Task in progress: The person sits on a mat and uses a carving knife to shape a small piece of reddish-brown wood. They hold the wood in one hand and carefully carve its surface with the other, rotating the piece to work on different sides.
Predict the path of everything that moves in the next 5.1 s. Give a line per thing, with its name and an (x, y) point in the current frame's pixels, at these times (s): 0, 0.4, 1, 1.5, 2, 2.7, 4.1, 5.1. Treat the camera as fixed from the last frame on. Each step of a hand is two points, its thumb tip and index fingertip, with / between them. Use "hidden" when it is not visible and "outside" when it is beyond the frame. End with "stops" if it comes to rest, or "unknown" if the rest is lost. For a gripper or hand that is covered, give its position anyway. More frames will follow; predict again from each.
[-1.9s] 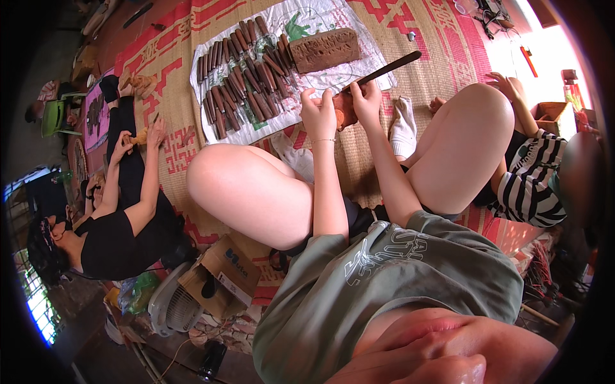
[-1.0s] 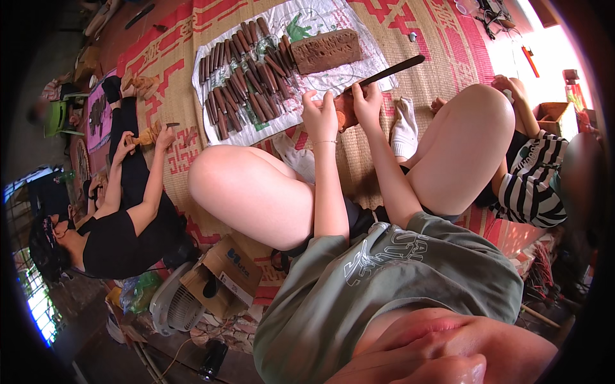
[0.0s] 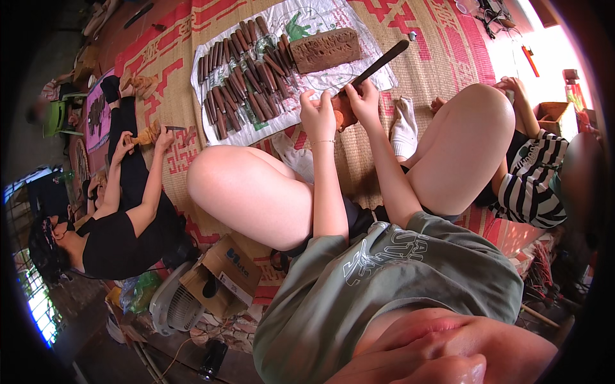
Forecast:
long dark carving knife: (376, 65) (374, 65) (378, 76) (380, 64) (374, 73) (371, 126) (376, 115) (354, 122)
reddish-brown wood carving: (342, 110) (341, 110) (340, 110) (340, 110) (337, 105) (344, 99) (332, 92) (316, 93)
left hand: (325, 92)/(315, 94) (325, 92)/(315, 94) (323, 94)/(312, 96) (321, 93)/(315, 96) (315, 89)/(319, 95) (332, 90)/(322, 90) (338, 82)/(322, 74) (307, 69)/(293, 70)
right hand: (346, 85)/(351, 83) (346, 85)/(349, 82) (350, 83)/(352, 82) (348, 80)/(351, 77) (349, 92)/(355, 90) (351, 110)/(351, 100) (352, 97)/(356, 96) (338, 112)/(342, 110)

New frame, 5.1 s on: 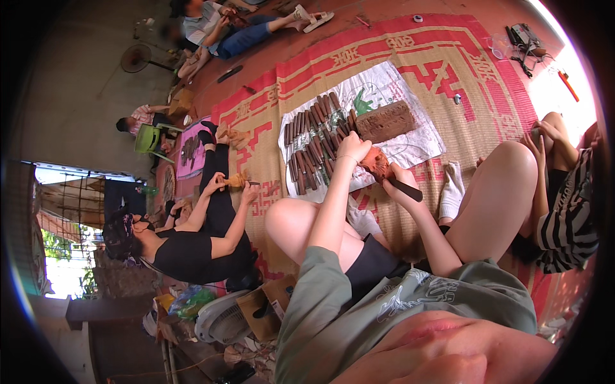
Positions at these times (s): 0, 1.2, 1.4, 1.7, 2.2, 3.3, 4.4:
long dark carving knife: (401, 186) (407, 202) (409, 197) (407, 201) (406, 200) (405, 198) (410, 194)
left hand: (367, 142)/(357, 142) (378, 143)/(369, 143) stops

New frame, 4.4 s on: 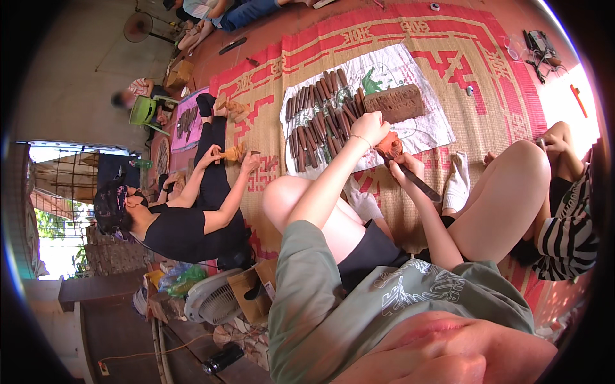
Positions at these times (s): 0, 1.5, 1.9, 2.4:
long dark carving knife: (416, 180) (430, 169) (428, 166) (419, 161)
reddish-brown wood carving: (388, 146) (392, 130) (397, 132) (393, 154)
left hand: (386, 124)/(378, 126) (378, 113)/(369, 118) (384, 112)/(376, 122) (383, 149)/(374, 160)
right hand: (393, 162)/(397, 165) (412, 143)/(412, 151) (411, 141)/(410, 145) (402, 147)/(406, 144)

